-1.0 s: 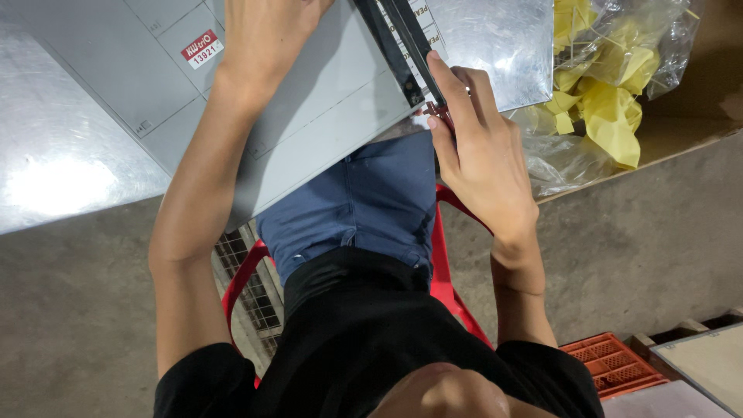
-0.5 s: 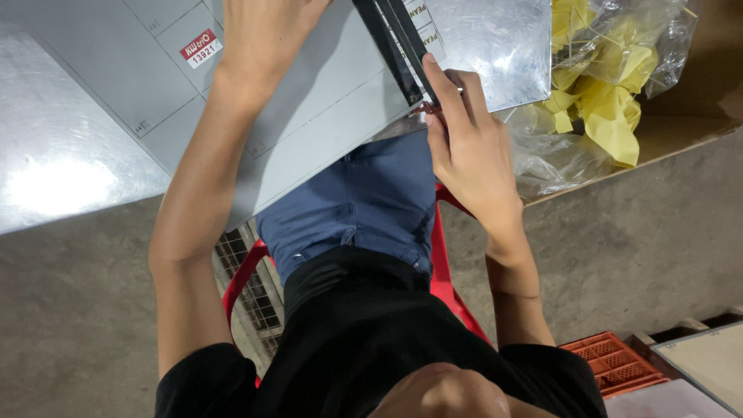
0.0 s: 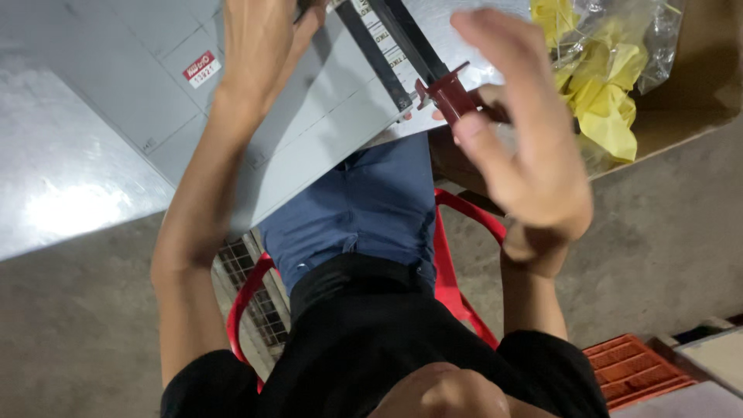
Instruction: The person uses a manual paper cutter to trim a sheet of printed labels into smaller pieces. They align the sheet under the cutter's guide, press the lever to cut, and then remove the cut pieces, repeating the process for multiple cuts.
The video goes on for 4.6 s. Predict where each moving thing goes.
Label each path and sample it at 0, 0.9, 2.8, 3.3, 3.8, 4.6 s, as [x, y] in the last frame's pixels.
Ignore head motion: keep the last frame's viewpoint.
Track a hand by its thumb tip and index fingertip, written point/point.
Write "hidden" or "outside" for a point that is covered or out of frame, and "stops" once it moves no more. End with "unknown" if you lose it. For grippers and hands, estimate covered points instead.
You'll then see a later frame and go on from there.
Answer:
printed label strip: [389, 49] [389, 49] [467, 47] [492, 34] [517, 60] [287, 120]
right hand: [480, 106]/[474, 32] [425, 70]/[462, 21] [521, 87]/[551, 50] [525, 83]/[557, 65] [553, 102]/[570, 83] [492, 154]/[494, 101]

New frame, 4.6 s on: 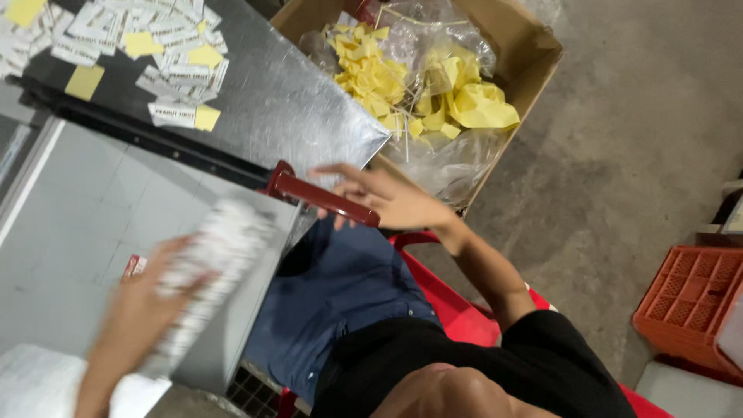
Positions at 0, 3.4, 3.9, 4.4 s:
black cutter lever with red handle: [226, 166] [243, 195] [249, 194] [243, 193]
printed label strip: [209, 279] [124, 278] [119, 278] [112, 278]
left hand: [208, 280]/[191, 245] [183, 211]/[177, 225] unknown
right hand: [338, 204]/[312, 172] [293, 216]/[247, 189] [294, 217]/[257, 185] [288, 216]/[252, 179]

